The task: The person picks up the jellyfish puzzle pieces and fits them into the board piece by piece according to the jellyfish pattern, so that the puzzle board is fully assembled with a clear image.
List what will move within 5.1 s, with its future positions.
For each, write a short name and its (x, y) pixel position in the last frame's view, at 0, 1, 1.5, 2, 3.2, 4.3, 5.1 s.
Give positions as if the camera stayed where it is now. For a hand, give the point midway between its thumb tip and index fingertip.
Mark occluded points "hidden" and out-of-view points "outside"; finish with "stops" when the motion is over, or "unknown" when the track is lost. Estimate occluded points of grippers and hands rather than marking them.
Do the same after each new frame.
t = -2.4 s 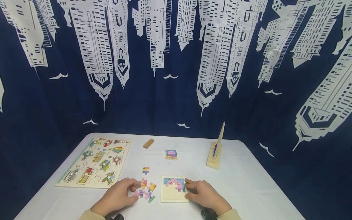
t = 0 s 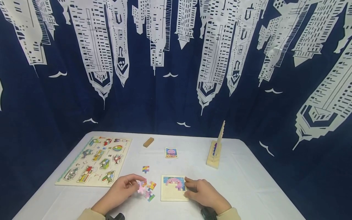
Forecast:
pink jellyfish-face puzzle piece: (141, 186) (143, 183) (151, 183) (167, 183) (174, 186) stops
left hand: (146, 181) (146, 182) (154, 182) (170, 179) (178, 184) (180, 187) (163, 172)

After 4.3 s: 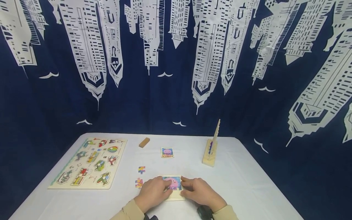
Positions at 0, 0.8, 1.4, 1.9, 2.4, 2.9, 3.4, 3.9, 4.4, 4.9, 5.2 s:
green, blue and pink puzzle piece: (147, 197) (147, 197) (147, 197) (147, 197) (144, 194) (141, 191) (139, 190) (139, 191) (140, 191) (144, 189) (153, 188)
left hand: (176, 187) (159, 172) (134, 172) (147, 190) (148, 195) (147, 193) (143, 192) (140, 192) (141, 191) (146, 189) (156, 188)

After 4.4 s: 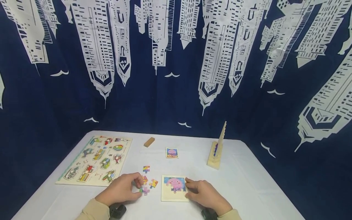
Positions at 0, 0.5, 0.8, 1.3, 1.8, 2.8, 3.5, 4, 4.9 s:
green, blue and pink puzzle piece: (145, 191) (149, 189) (157, 188) (167, 186) stops
left hand: (146, 191) (150, 189) (160, 188) (171, 188) (173, 190) (169, 187) (146, 166) (141, 167) (149, 167)

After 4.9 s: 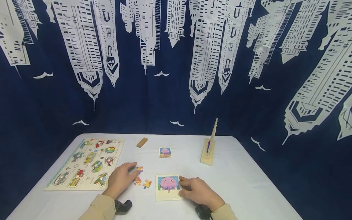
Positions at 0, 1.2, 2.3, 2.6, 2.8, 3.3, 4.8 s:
orange, yellow and purple corner puzzle piece: (139, 169) (138, 172) (155, 182) (166, 187) (170, 190) (176, 194) (178, 194)
left hand: (142, 167) (141, 168) (159, 180) (171, 185) (176, 183) (181, 189) (182, 193)

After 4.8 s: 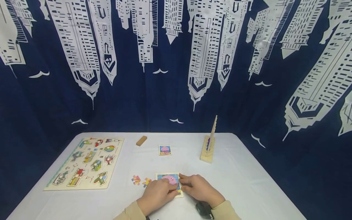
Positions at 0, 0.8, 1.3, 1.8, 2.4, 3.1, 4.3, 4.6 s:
orange and pink edge puzzle piece: (136, 180) (136, 180) (136, 180) (135, 179) (131, 178) (132, 178) (166, 191) (169, 192)
left hand: (182, 190) (146, 162) (136, 171) (142, 180) (138, 177) (136, 176) (170, 191) (173, 192)

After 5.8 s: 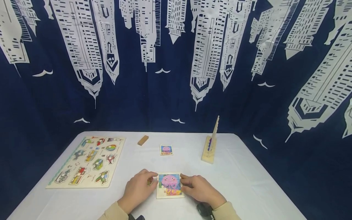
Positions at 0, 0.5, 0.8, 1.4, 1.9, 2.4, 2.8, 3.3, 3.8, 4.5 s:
yellow and blue corner puzzle piece: hidden (149, 181) (149, 180) (147, 180) (147, 180) (147, 179) (158, 187) (162, 192) stops
left hand: (162, 180) (153, 179) (151, 179) (154, 181) (154, 180) (153, 178) (163, 186) (168, 191) (169, 194) (169, 198)

